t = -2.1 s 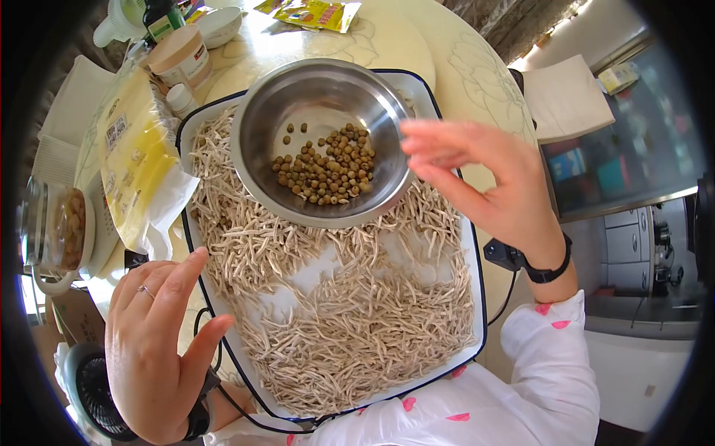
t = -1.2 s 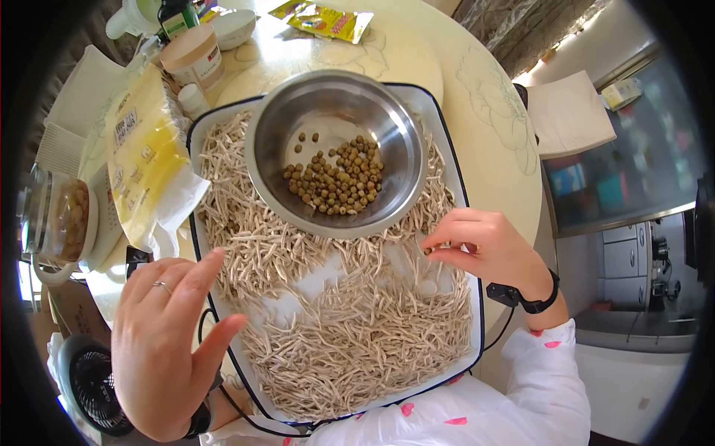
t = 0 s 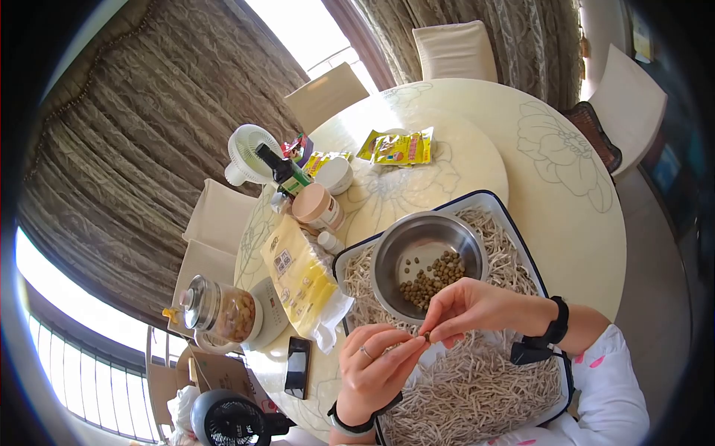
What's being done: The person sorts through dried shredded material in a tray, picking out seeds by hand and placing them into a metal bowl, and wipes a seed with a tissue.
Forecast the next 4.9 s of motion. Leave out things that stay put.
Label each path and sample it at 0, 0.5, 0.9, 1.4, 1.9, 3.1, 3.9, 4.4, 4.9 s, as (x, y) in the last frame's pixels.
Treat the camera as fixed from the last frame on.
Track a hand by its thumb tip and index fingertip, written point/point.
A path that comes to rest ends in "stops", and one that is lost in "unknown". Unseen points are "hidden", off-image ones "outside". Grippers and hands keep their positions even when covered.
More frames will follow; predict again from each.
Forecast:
white tissue: hidden hidden hidden hidden hidden (375, 327) (429, 317) (428, 324) (426, 325)
small brown seed: (428, 336) (428, 338) (427, 336) (428, 333) (443, 332) (431, 336) hidden hidden hidden
left hand: (421, 347)/(420, 339) (422, 349)/(422, 339) (420, 347)/(419, 338) (385, 351)/(375, 341) (338, 369)/(338, 361) (368, 369)/(365, 349) (402, 344)/(418, 319) (416, 348)/(424, 330) (415, 346)/(418, 335)
right hand: (431, 335)/(420, 336) (430, 339)/(420, 338) (430, 336)/(414, 334) (433, 335)/(419, 330) (446, 337)/(436, 329) (439, 343)/(427, 333) (435, 335)/(420, 324) stops

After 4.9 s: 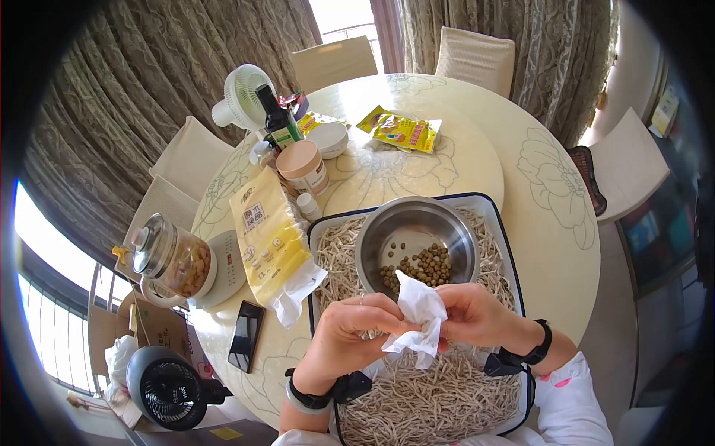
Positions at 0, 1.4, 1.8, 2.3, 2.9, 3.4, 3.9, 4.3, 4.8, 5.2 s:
white tissue: (419, 318) (413, 299) (412, 300) (415, 305) (419, 310) (419, 316) (406, 301) (413, 307) (411, 308) (410, 316)
left hand: (402, 338)/(412, 328) (403, 321)/(407, 305) (405, 321)/(406, 303) (413, 325)/(413, 309) (415, 334)/(418, 316) (408, 334)/(416, 318) (400, 317)/(401, 301) (409, 320)/(410, 303) (410, 322)/(417, 296) (414, 321)/(408, 303)
right hand: (425, 329)/(410, 322) (425, 317)/(421, 310) (431, 312)/(431, 291) (427, 325)/(427, 313) (434, 321)/(430, 310) (430, 327)/(425, 311) (431, 323)/(423, 304) (429, 322)/(426, 309) (429, 318)/(422, 300) (427, 320)/(430, 294)

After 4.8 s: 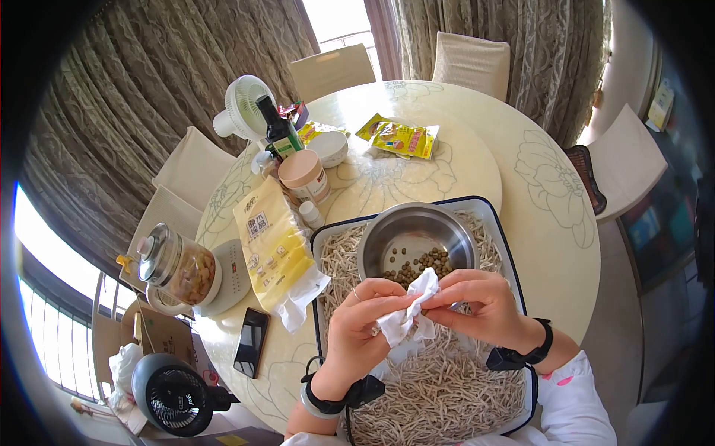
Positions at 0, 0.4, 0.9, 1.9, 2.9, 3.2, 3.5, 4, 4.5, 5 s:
white tissue: (412, 309) (411, 317) (405, 306) (423, 309) (261, 328) (289, 347) (301, 335) (297, 336) hidden hidden
left hand: (412, 322)/(417, 297) (415, 322)/(409, 304) (401, 317)/(401, 296) (393, 333)/(424, 307) (262, 335)/(257, 322) (290, 353)/(294, 343) (304, 341)/(307, 329) (306, 338)/(306, 320) (445, 361)/(458, 348) (460, 331)/(473, 319)
right hand: (430, 318)/(422, 300) (428, 320)/(430, 294) (430, 318)/(421, 292) (433, 322)/(437, 287) (513, 231)/(505, 223) (519, 240)/(512, 232) (521, 258)/(517, 249) (533, 261)/(528, 246) (528, 274)/(523, 251) (516, 259)/(516, 241)

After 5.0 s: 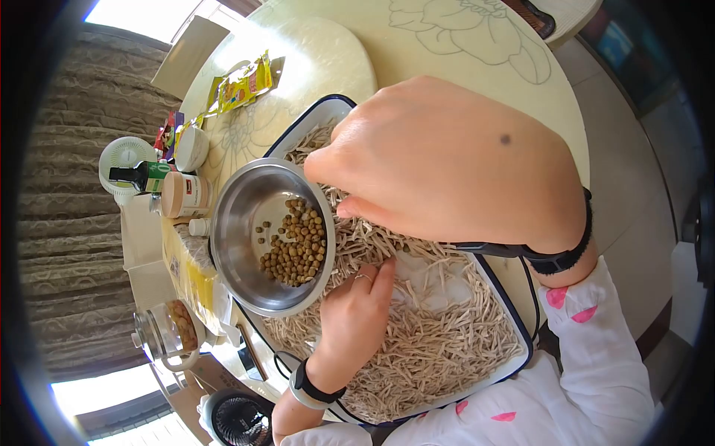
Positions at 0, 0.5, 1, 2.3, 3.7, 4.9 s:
small brown seed: hidden hidden (329, 299) (269, 325) (254, 318) (259, 362)
left hand: (378, 286)/(388, 265) (373, 294)/(374, 283) (336, 326)/(327, 307) (276, 335)/(256, 327) (217, 360)/(206, 360) (234, 375)/(220, 367)
right hand: (355, 197)/(333, 169) (353, 200)/(339, 173) (343, 300)/(328, 289) (272, 326)/(268, 316) (257, 321)/(249, 312) (269, 366)/(257, 357)

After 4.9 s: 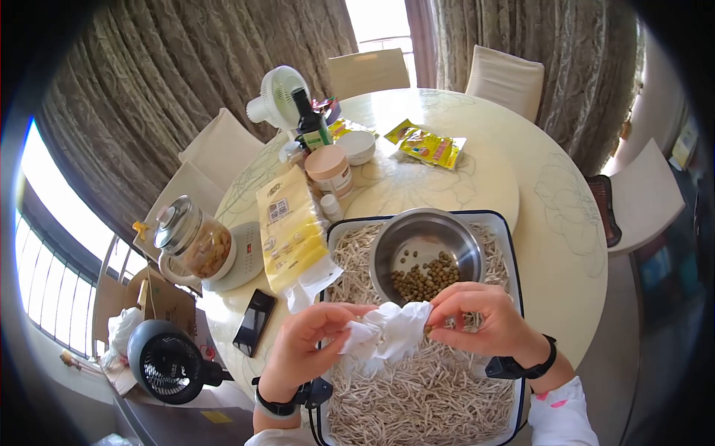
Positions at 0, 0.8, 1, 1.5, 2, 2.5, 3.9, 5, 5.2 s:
white tissue: (387, 332) (421, 320) (417, 320) (424, 324) (421, 326) (410, 319) (414, 317) (349, 306) (328, 301)
left hand: (349, 334)/(352, 319) (406, 331)/(421, 323) (398, 323)/(412, 312) (410, 335)/(427, 321) (410, 335)/(420, 328) (404, 328)/(408, 308) (408, 326)/(415, 311) (346, 313)/(339, 299) (325, 306)/(318, 292)
right hand: (435, 336)/(431, 325) (432, 329)/(429, 318) (430, 332)/(425, 321) (432, 329)/(423, 318) (427, 337)/(420, 322) (432, 332)/(424, 326) (430, 319)/(424, 316) (498, 319)/(497, 317) (492, 325)/(493, 318)

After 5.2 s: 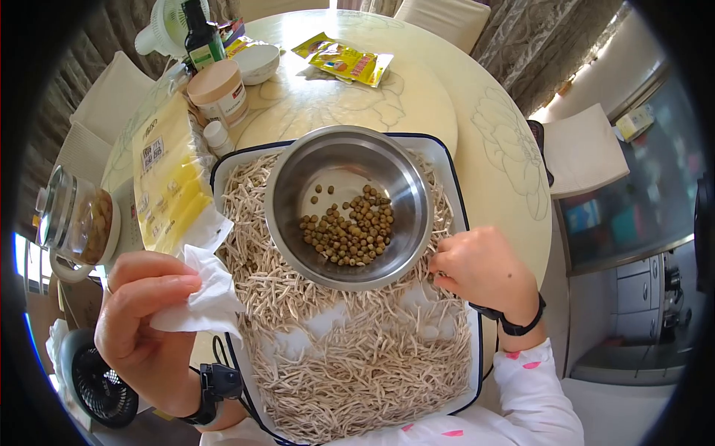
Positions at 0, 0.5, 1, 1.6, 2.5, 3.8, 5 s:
white tissue: (207, 299) (221, 302) (243, 308) (302, 314) (294, 312) (279, 311) (308, 332)
seed with clinging shreds: hidden hidden (436, 284) (471, 241) hidden (446, 277) hidden
left hand: (206, 306)/(186, 288) (215, 312)/(200, 293) (232, 315)/(228, 299) (283, 325)/(297, 310) (283, 326)/(287, 309) (269, 326)/(266, 312) (293, 344)/(310, 328)
right hand: (442, 280)/(442, 272) (442, 277)/(442, 275) (450, 286)/(450, 279) (481, 246)/(469, 234) (448, 291)/(443, 282) (439, 285)/(443, 279) (488, 302)/(479, 291)

